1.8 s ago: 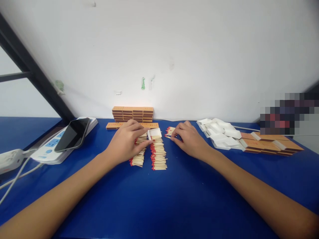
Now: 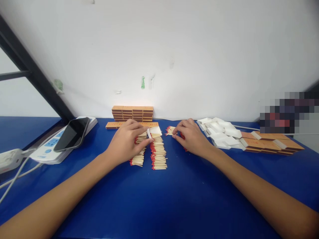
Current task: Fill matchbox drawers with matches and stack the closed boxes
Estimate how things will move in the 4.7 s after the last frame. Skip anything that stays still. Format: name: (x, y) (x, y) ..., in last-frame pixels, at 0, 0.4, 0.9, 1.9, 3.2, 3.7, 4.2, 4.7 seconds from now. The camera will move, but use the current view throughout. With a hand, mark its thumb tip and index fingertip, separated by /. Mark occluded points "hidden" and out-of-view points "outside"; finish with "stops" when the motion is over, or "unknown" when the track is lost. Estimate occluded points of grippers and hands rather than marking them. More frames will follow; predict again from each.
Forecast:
left hand: (153, 140)/(151, 131) (153, 141)/(151, 131) (153, 140)/(150, 132) (154, 142)/(151, 132) (155, 142)/(153, 133) (155, 143)/(153, 133) (157, 145)/(155, 134) (158, 145)/(156, 135)

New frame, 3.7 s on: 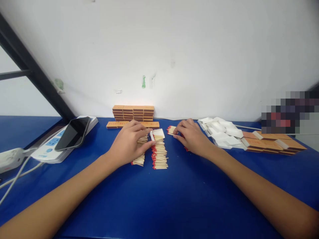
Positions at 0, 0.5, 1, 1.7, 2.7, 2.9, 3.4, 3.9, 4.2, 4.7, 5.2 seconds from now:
small bunch of red-tipped matches: hidden hidden hidden hidden (172, 137) (178, 143) (162, 136) hidden hidden hidden hidden
right hand: (175, 134)/(175, 136) (173, 132)/(174, 135) (174, 130)/(173, 132) (175, 134)/(177, 136) (174, 135)/(175, 138) (178, 136)/(182, 141) (167, 133)/(167, 137) (172, 126)/(171, 129) (175, 132)/(175, 134) (177, 136)/(178, 138) (176, 137)/(177, 139)

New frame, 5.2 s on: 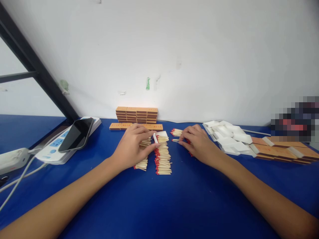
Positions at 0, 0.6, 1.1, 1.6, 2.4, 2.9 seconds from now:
white matchbox drawer: (161, 137) (162, 139) (165, 140) (162, 138) (166, 143) (162, 139)
left hand: (159, 145)/(158, 134) (161, 147)/(159, 136) (163, 149)/(161, 139) (161, 145)/(160, 136) (165, 151)/(164, 142) (161, 146)/(160, 136)
right hand: (181, 141)/(182, 143) (181, 136)/(181, 140) (180, 134)/(179, 135) (180, 138)/(179, 137) (172, 138)/(171, 141) (180, 135)/(177, 136)

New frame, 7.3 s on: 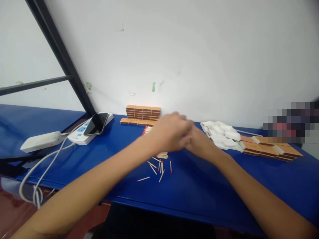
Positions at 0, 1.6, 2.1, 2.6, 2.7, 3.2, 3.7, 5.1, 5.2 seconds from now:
white matchbox drawer: hidden (160, 133) (159, 130) (159, 130) (159, 131) (160, 136) (164, 141) stops
small bunch of red-tipped matches: (161, 167) (162, 164) (168, 162) (168, 162) (168, 162) (172, 160) (175, 147) hidden hidden
left hand: (184, 135)/(182, 127) (159, 138)/(156, 131) (158, 136)/(156, 129) (157, 135)/(155, 128) (157, 137)/(156, 129) (159, 140)/(157, 133) (162, 146)/(160, 139) (164, 144)/(162, 136) (164, 144)/(162, 136)
right hand: (175, 138)/(171, 132) (163, 165)/(170, 165) unknown

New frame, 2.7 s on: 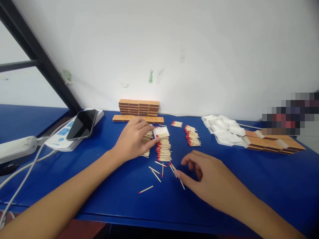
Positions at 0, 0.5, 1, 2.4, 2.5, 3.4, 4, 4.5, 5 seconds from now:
white matchbox drawer: (161, 133) (163, 138) (168, 144) (170, 143) (170, 143) (169, 142) (171, 146) (168, 141) (169, 141)
small bunch of red-tipped matches: (174, 169) (177, 165) (182, 151) hidden hidden hidden hidden hidden hidden
red-tipped match: hidden hidden hidden (177, 162) (177, 162) (176, 163) (172, 145) hidden hidden
left hand: (160, 140)/(157, 130) (162, 144)/(159, 135) (166, 151)/(163, 141) (169, 149)/(166, 139) (169, 149)/(165, 139) (169, 149)/(165, 138) (170, 155)/(167, 142) (167, 147)/(164, 138) (169, 148)/(164, 138)
right hand: (178, 171)/(185, 170) (180, 163)/(183, 168) (180, 151)/(184, 155) (185, 162)/(196, 170) (185, 162)/(196, 169) (178, 161)/(181, 163) (177, 145)/(178, 146) (169, 168)/(166, 169) (172, 176)/(175, 177)

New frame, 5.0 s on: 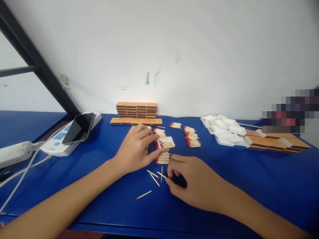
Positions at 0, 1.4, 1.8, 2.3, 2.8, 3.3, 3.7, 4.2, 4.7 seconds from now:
pair of red-tipped matches: (162, 175) (166, 187) (169, 175) hidden hidden hidden hidden hidden hidden
red-tipped match: (154, 174) (154, 174) (154, 174) (154, 174) (153, 175) (159, 173) (154, 177) (156, 173) (163, 177)
red-tipped match: (155, 179) (155, 179) (155, 179) (155, 179) (155, 179) (155, 179) (155, 179) (159, 179) (164, 178)
right hand: (171, 179)/(174, 181) (169, 185)/(167, 185) (173, 169)/(175, 174) (181, 143)/(178, 145) (162, 171)/(152, 175) (167, 168)/(167, 174) (164, 165)/(159, 170) (155, 177)/(161, 177) (172, 178)/(173, 181)

